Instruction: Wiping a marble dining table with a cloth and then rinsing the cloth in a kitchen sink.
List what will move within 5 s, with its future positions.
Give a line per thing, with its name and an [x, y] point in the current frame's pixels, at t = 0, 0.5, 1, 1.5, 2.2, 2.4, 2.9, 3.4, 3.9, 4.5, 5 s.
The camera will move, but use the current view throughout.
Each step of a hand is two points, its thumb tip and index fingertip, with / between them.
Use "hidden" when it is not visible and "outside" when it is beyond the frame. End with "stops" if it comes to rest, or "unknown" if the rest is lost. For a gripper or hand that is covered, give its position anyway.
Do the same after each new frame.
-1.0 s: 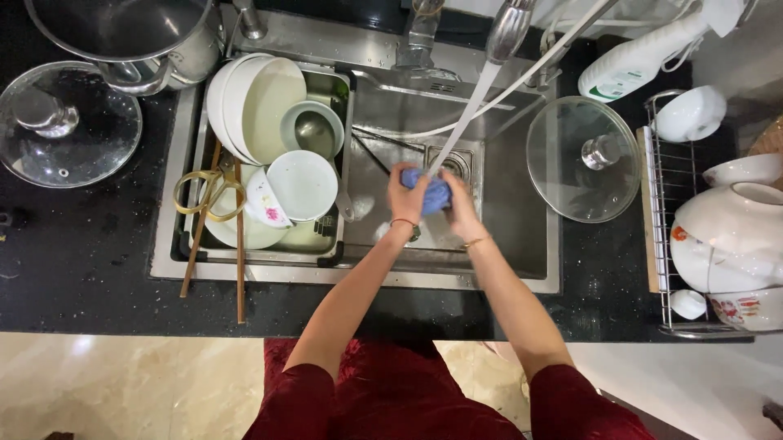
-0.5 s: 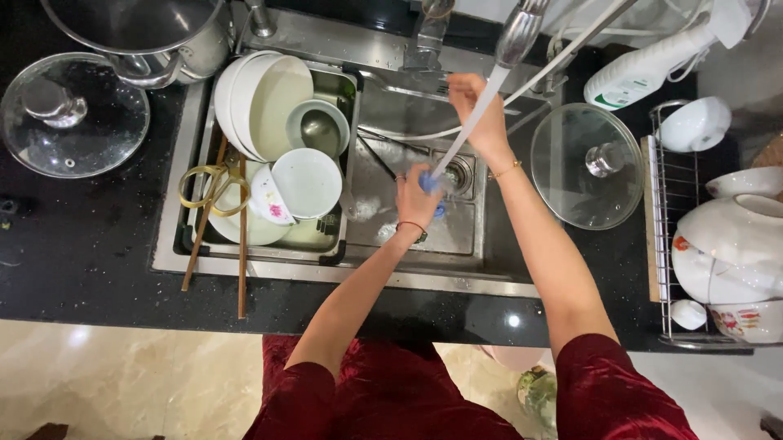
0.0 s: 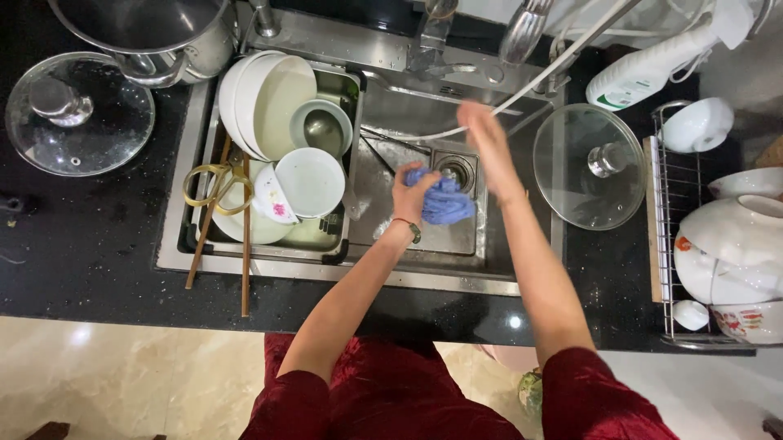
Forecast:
blue cloth: [443, 199] [465, 198] [502, 234] [449, 240] [441, 224] [439, 220] [464, 197] [63, 340] outside outside outside
left hand: [442, 173]/[424, 165] [462, 175]/[450, 167] [493, 214]/[491, 214] [482, 274]/[475, 270] [461, 257]/[461, 250] [463, 253]/[465, 247] [449, 205]/[435, 180] [49, 433]/[23, 366] outside outside outside
right hand: [470, 115]/[459, 109] [505, 177]/[484, 188] [455, 167]/[454, 195] [406, 210]/[431, 232] [400, 201]/[410, 222] [415, 194]/[419, 212] [489, 172]/[486, 173] [81, 280]/[97, 253] outside outside outside

